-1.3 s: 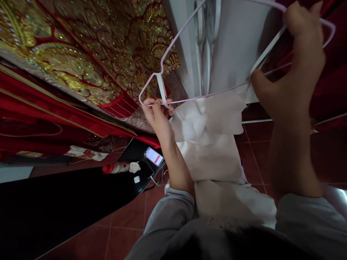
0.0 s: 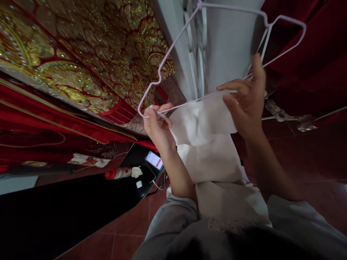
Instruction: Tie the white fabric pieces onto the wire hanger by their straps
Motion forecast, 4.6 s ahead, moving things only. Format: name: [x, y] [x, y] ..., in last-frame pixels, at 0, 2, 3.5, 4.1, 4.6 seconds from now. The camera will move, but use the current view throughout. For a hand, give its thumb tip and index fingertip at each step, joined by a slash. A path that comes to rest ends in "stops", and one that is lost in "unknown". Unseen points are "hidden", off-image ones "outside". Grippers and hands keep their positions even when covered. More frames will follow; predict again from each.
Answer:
pink wire hanger: [214, 55] [204, 57] [215, 55] [210, 57] [208, 55]
white garment with straps: [202, 124] [202, 121] [197, 127] [200, 126] [208, 120]
left hand: [150, 106]/[159, 107] [153, 106]/[160, 107] [171, 87]/[164, 86] [144, 110]/[152, 113] [141, 108]/[151, 113]

